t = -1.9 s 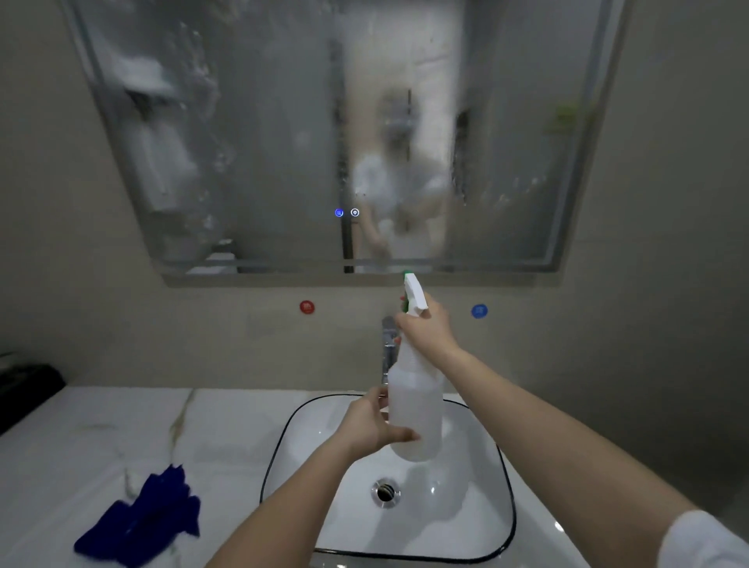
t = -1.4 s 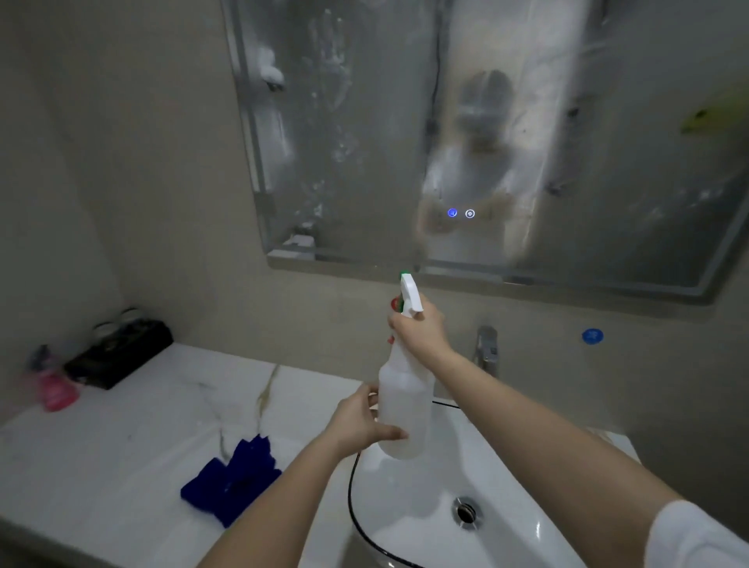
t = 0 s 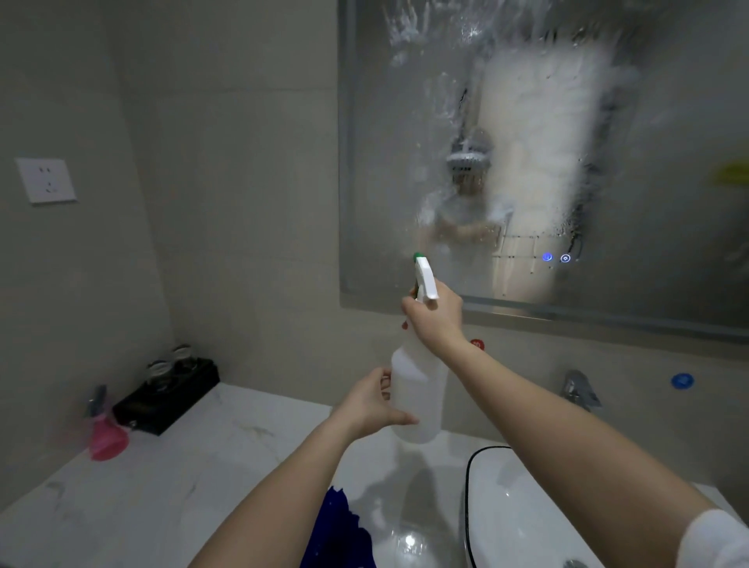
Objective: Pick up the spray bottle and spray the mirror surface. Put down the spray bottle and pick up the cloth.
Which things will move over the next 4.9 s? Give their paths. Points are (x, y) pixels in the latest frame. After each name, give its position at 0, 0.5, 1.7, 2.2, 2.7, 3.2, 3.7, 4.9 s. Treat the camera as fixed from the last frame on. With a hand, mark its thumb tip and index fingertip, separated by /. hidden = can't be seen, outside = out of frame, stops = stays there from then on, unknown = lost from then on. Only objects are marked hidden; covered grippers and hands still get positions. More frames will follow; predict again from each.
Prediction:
white spray bottle with green trigger: (419, 365) (442, 367) (264, 419) (242, 400) (278, 399) (276, 405) (196, 412) (48, 475)
left hand: (419, 420)/(399, 379) (442, 425)/(421, 378) (203, 316)/(208, 316) (196, 309)/(201, 306) (227, 302)/(233, 305) (217, 316)/(220, 314) (121, 333)/(123, 332) outside
right hand: (409, 304)/(412, 306) (437, 307)/(440, 302) (224, 364)/(217, 349) (205, 320)/(204, 319) (242, 313)/(238, 315) (234, 324)/(231, 326) (144, 335)/(138, 339) (17, 431)/(12, 413)

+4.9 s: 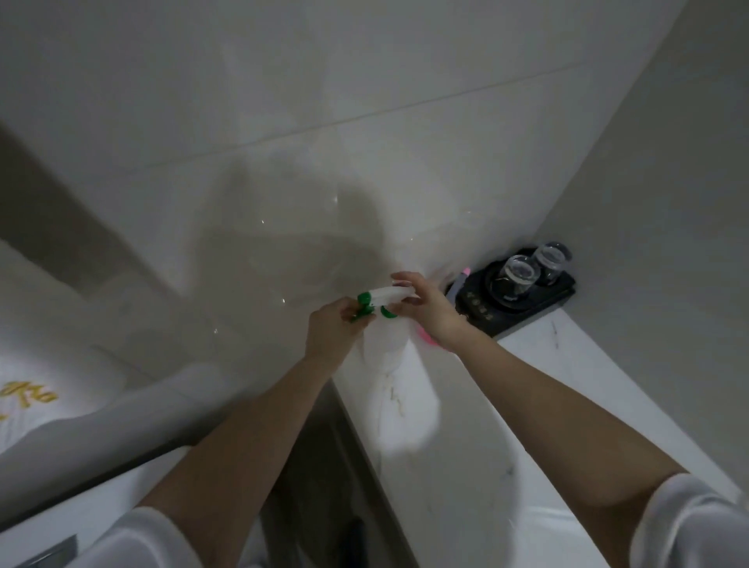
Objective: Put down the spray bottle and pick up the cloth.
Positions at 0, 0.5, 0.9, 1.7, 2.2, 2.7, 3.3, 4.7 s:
left hand: (371, 314)/(364, 312) (425, 398)/(413, 364) (652, 537)/(664, 471) outside outside outside outside outside
right hand: (391, 313)/(389, 284) (466, 370)/(483, 319) outside outside outside outside outside unknown

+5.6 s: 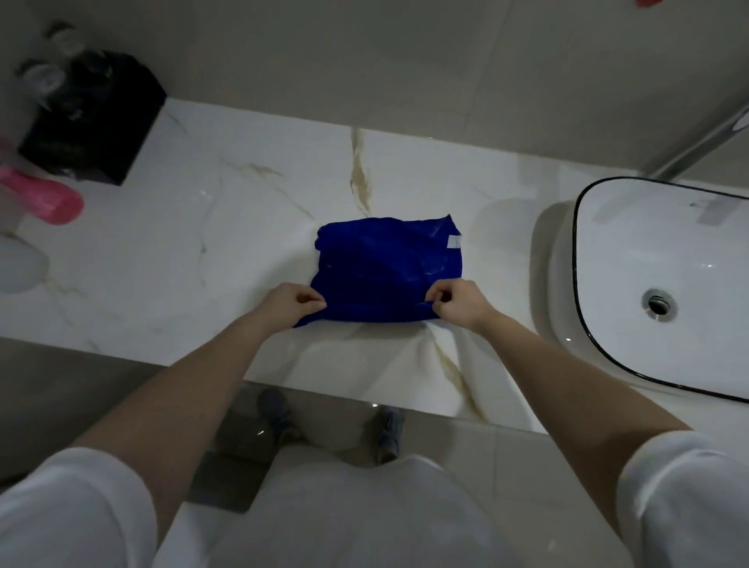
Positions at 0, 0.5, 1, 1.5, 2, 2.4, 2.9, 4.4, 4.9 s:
dark blue cloth: (384, 271) (386, 240) (383, 238) (382, 230) (374, 163) (379, 116) (384, 123) (415, 83) (398, 94)
left hand: (323, 303)/(325, 302) (327, 203)/(331, 200) (347, 262)/(339, 248) (325, 244)/(327, 238) (277, 84)/(278, 86) (253, 59)/(280, 30) (286, 73)/(286, 67) (371, 79)/(360, 46) (350, 21)/(352, 14)
right hand: (441, 304)/(426, 305) (459, 215)/(441, 213) (418, 263)/(416, 249) (439, 250)/(433, 242) (438, 130)/(450, 119) (494, 62)/(473, 59) (477, 65)/(469, 67) outside (500, 28)/(461, 7)

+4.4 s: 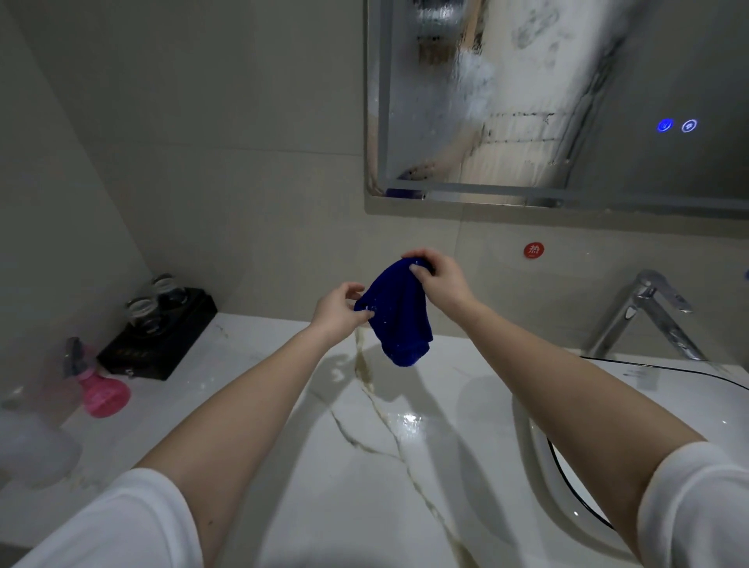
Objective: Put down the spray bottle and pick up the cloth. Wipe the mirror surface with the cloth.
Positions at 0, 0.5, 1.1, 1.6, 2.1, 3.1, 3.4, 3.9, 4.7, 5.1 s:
dark blue cloth: (399, 310) (389, 316) (393, 437) (391, 466) (387, 471) (383, 130) outside outside outside outside
left hand: (373, 309)/(365, 292) (360, 282)/(361, 280) (364, 408)/(369, 410) (364, 435)/(359, 416) (367, 437)/(359, 419) (353, 73)/(337, 59) outside outside outside outside
right hand: (414, 264)/(401, 256) (443, 283)/(420, 274) (443, 409)/(419, 405) (424, 442)/(419, 429) (400, 430)/(406, 414) (422, 66)/(430, 55) outside outside outside outside

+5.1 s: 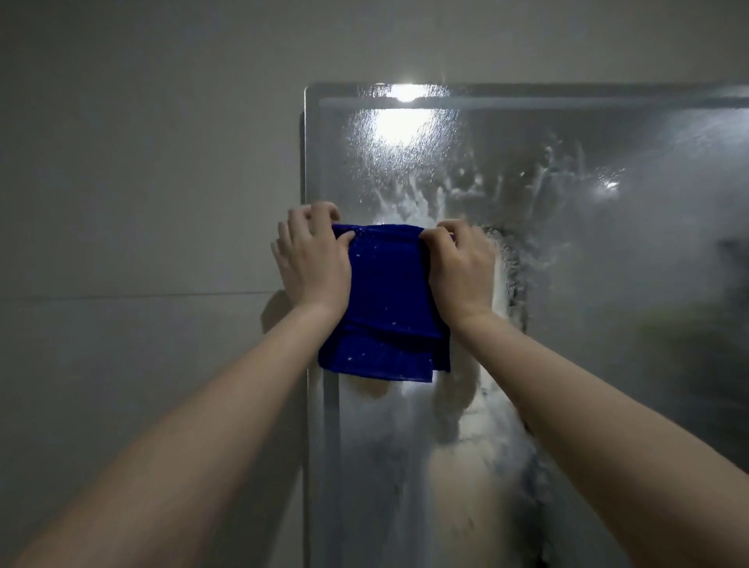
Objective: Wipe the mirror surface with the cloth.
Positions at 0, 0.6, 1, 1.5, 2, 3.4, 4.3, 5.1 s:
dark blue cloth: (385, 302) (384, 300) (381, 299) (364, 171) (366, 140) (545, 136) (612, 136) (743, 138)
left hand: (340, 231)/(335, 223) (367, 283)/(366, 254) (364, 278)/(369, 235) (347, 142)/(344, 102) (348, 113)/(336, 69) (553, 112)/(540, 72) (621, 113)/(608, 74) outside/(746, 79)
right hand: (438, 252)/(428, 243) (405, 266)/(413, 253) (371, 289)/(387, 243) (359, 152)/(371, 104) (364, 113)/(372, 67) (556, 115)/(568, 74) (625, 117)/(635, 72) outside

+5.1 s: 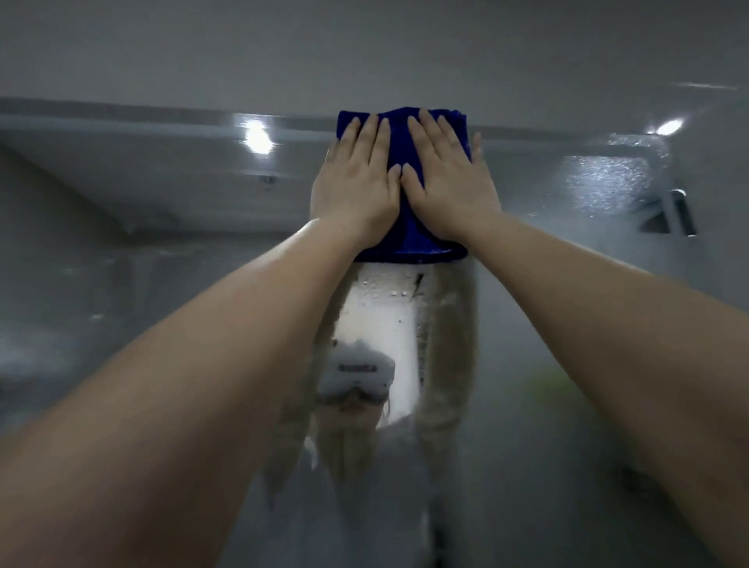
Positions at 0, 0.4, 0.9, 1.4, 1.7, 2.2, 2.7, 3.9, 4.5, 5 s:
dark blue cloth: (401, 186) (477, 184) (479, 181) (523, 177) (610, 181) (651, 230) (669, 319) (392, 285) (156, 305) (159, 306)
left hand: (395, 161)/(379, 117) (477, 160)/(460, 116) (477, 158)/(459, 115) (523, 156)/(508, 112) (615, 159)/(600, 115) (655, 213)/(640, 167) (665, 301)/(644, 248) (364, 268)/(354, 214) (119, 288)/(114, 229) (117, 289)/(111, 230)
right hand: (405, 164)/(415, 117) (486, 164)/(496, 118) (488, 161)/(496, 115) (535, 157)/(540, 110) (625, 162)/(632, 120) (666, 214)/(678, 171) (667, 303)/(682, 251) (389, 267)/(415, 210) (153, 285)/(191, 223) (152, 285)/(188, 222)

